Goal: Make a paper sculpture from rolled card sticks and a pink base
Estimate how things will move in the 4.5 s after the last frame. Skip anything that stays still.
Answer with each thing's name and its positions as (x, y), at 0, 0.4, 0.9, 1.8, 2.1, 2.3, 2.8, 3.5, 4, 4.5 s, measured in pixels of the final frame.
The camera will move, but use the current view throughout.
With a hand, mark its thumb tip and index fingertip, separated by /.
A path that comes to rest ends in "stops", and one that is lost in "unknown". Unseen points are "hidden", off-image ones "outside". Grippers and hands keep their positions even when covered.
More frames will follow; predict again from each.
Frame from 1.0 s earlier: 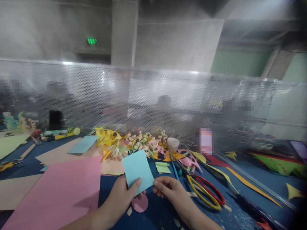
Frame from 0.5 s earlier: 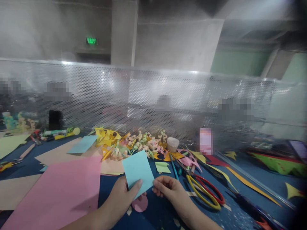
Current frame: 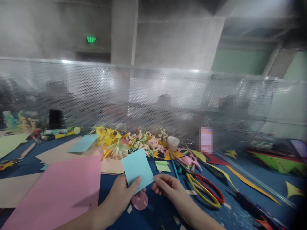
left hand: (143, 176)/(145, 189) (142, 176)/(144, 189) (145, 180)/(146, 188) (144, 179)/(145, 182) (144, 180)/(145, 183) (143, 180)/(145, 183) (144, 181)/(146, 185) (143, 181)/(145, 184) (144, 181)/(146, 187) (145, 183)/(146, 188)
right hand: (154, 177)/(152, 184) (153, 178)/(153, 186) (153, 181)/(155, 187) (154, 179)/(153, 185) (153, 179)/(153, 186) (153, 179)/(153, 186) (153, 182)/(156, 188) (153, 179)/(152, 187) (154, 180)/(154, 187) (152, 184)/(157, 188)

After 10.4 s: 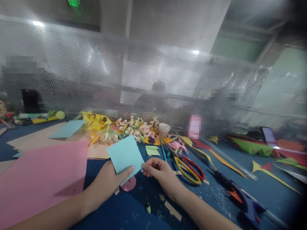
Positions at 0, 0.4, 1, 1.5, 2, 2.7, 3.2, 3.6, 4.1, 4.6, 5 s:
light blue square of card: (126, 157) (125, 158) (125, 157) (126, 158) (127, 157) (126, 154) (125, 147) (132, 148) (131, 149) (132, 152) (134, 150)
left hand: (134, 166)/(132, 174) (134, 167)/(133, 171) (134, 167)/(132, 174) (135, 169)/(132, 176) (136, 168)/(134, 174) (142, 174)/(140, 174) (136, 166)/(135, 163) (138, 168)/(136, 180) (139, 166)/(135, 179) (138, 168)/(133, 180) (138, 168)/(136, 176)
right hand: (142, 165)/(145, 170) (143, 162)/(145, 169) (142, 164)/(143, 169) (141, 166)/(147, 171) (142, 165)/(148, 170) (141, 167)/(144, 176) (139, 166)/(139, 166) (137, 169)/(141, 173) (138, 166)/(142, 173) (140, 164)/(145, 174) (138, 166)/(145, 174)

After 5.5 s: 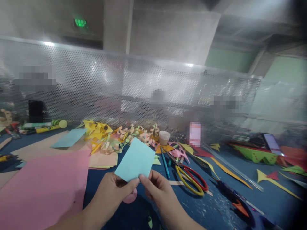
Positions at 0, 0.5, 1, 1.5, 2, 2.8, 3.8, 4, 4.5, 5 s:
light blue square of card: (136, 161) (133, 163) (135, 163) (135, 164) (134, 164) (137, 166) (136, 168) (136, 171) stops
left hand: (139, 179)/(134, 192) (138, 180)/(135, 187) (139, 181)/(133, 189) (140, 178)/(134, 190) (138, 179)/(132, 193) (139, 180)/(134, 193) (140, 179)/(133, 192) (140, 185)/(134, 200) (139, 187)/(135, 201) (140, 189)/(132, 200)
right hand: (141, 175)/(148, 185) (140, 174)/(145, 185) (140, 174)/(147, 184) (142, 173)/(148, 185) (141, 174)/(145, 183) (142, 172)/(143, 180) (141, 173)/(146, 182) stops

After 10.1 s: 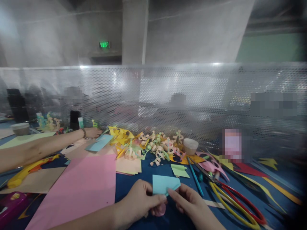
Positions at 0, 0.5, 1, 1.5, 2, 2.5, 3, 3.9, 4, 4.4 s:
left hand: (169, 196)/(164, 212) (170, 195)/(167, 210) (171, 196)/(169, 212) (170, 194)/(166, 216) (170, 195)/(164, 214) (168, 190)/(163, 209) (168, 192)/(165, 211) stops

